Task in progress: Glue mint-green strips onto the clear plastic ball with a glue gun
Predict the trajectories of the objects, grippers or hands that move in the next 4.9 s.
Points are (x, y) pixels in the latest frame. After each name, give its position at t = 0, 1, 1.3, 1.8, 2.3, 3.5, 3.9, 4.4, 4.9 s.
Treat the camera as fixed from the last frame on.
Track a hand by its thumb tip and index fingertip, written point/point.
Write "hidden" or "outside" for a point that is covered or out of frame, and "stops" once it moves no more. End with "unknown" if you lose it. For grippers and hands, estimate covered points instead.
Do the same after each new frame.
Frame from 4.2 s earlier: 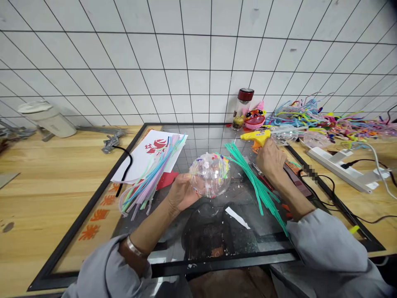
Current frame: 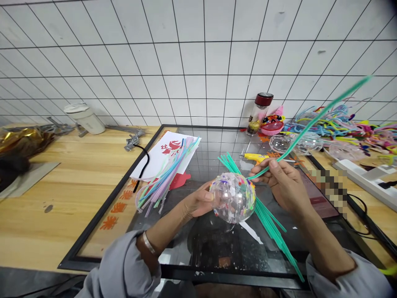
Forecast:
single mint-green strip: (304, 132) (323, 175) (318, 192) (317, 206) (316, 211) (314, 217) (314, 218) (316, 218) (318, 216)
left hand: (214, 198)/(238, 185) (225, 198)/(231, 174) (225, 200)/(236, 177) (224, 202)/(240, 183) stops
right hand: (270, 161)/(262, 166) (276, 170)/(278, 175) (266, 184)/(265, 185) (263, 191)/(262, 193) (259, 191)/(258, 195) (257, 192)/(254, 197) (254, 191)/(253, 198) stops

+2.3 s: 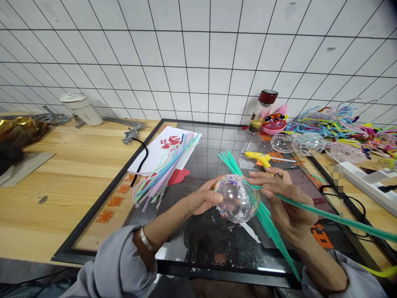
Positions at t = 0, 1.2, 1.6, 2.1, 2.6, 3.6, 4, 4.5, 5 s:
single mint-green strip: (319, 213) (317, 219) (318, 220) (319, 220) (321, 218) (322, 215) (322, 210) (322, 205) (322, 205)
right hand: (261, 190)/(260, 194) (258, 191)/(255, 196) (255, 190)/(254, 197) (254, 190)/(253, 196) (254, 190)/(252, 196) (254, 193)/(252, 198) (258, 195)/(253, 199) (257, 193)/(252, 197) (257, 192)/(252, 194)

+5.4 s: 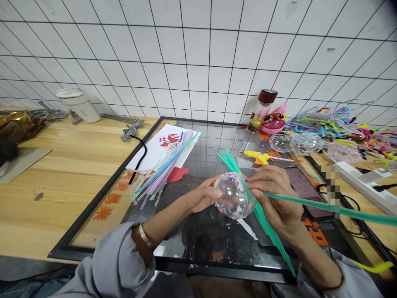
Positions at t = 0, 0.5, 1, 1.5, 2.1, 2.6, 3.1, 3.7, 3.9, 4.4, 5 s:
clear plastic ball: (235, 195) (235, 196) (236, 196) (235, 195) (233, 190) (231, 186) (230, 185) (230, 184) (230, 184) (234, 185) (234, 186)
single mint-green strip: (318, 204) (318, 204) (318, 204) (317, 203) (316, 212) (318, 216) (316, 213) (301, 236) (290, 229) (293, 243) (289, 238)
left hand: (223, 195)/(242, 180) (222, 195)/(241, 180) (224, 196)/(240, 180) (223, 194)/(242, 180) (221, 190)/(237, 176) (220, 183)/(232, 177) (221, 183)/(233, 177) (218, 182)/(231, 173) (218, 183)/(233, 175) (222, 186)/(236, 173) (234, 223)/(228, 155)
right hand: (253, 189)/(248, 191) (254, 189)/(247, 191) (253, 188)/(247, 191) (254, 187)/(246, 188) (256, 190)/(248, 184) (254, 188)/(245, 183) (253, 188)/(244, 185) (232, 200)/(247, 162) (227, 201)/(245, 160) stops

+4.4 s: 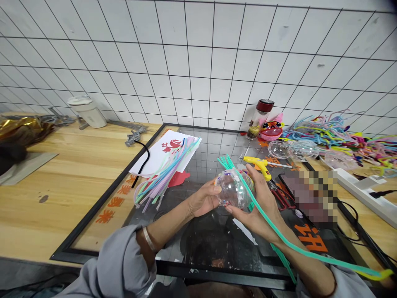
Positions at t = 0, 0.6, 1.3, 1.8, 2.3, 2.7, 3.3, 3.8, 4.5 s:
clear plastic ball: (234, 190) (234, 190) (234, 195) (235, 191) (236, 192) (237, 198) (238, 200) (234, 201) (234, 200)
single mint-green strip: (292, 246) (287, 241) (289, 246) (287, 248) (287, 246) (291, 248) (291, 249) (302, 259) (305, 257)
left hand: (223, 190)/(236, 178) (234, 227)/(228, 161) (235, 224)/(241, 176) (235, 216)/(241, 180) (235, 215)/(242, 181) (236, 226)/(247, 189) (237, 231)/(248, 194) (237, 226)/(243, 190) (235, 224)/(240, 188)
right hand: (228, 204)/(246, 165) (229, 205)/(247, 164) (230, 208)/(240, 173) (231, 207)/(246, 177) (230, 212)/(243, 177) (233, 227)/(239, 185) (232, 225)/(238, 188) (229, 220)/(234, 186) (229, 220)/(236, 182)

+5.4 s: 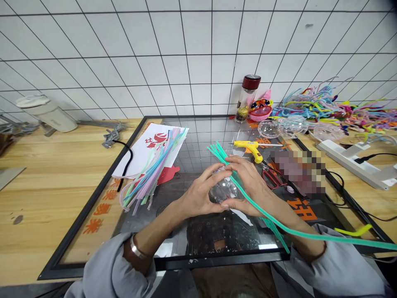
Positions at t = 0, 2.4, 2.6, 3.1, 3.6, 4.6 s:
single mint-green strip: (295, 233) (288, 212) (290, 217) (283, 195) (257, 165) (250, 164)
smartphone: (294, 171) hidden (295, 162) (244, 104) (225, 95) (225, 99)
left hand: (230, 210)/(232, 173) (229, 207)/(232, 172) (230, 209)/(232, 171) (227, 206)/(228, 169) (225, 202)/(222, 165) (224, 204)/(222, 165)

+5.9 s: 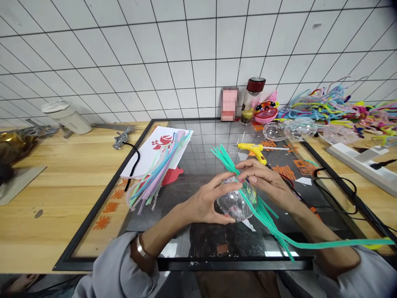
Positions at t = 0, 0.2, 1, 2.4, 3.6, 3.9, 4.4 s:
clear plastic ball: (236, 198) (236, 201) (229, 188) (226, 183) (224, 176) (227, 182) (230, 185)
yellow glue gun: (254, 150) (254, 150) (254, 150) (254, 150) (267, 151) (273, 151) (268, 153)
single mint-green strip: (301, 246) (301, 246) (294, 222) (280, 162) (245, 141) (277, 131) (268, 133)
left hand: (235, 224)/(243, 186) (235, 228)/(243, 187) (233, 212)/(235, 170) (230, 202)/(222, 162) (226, 192)/(218, 157) (229, 201)/(223, 163) (230, 205)/(224, 164)
right hand: (248, 179)/(238, 182) (245, 181)/(237, 185) (247, 193)/(237, 187) (272, 152)/(270, 149) unknown

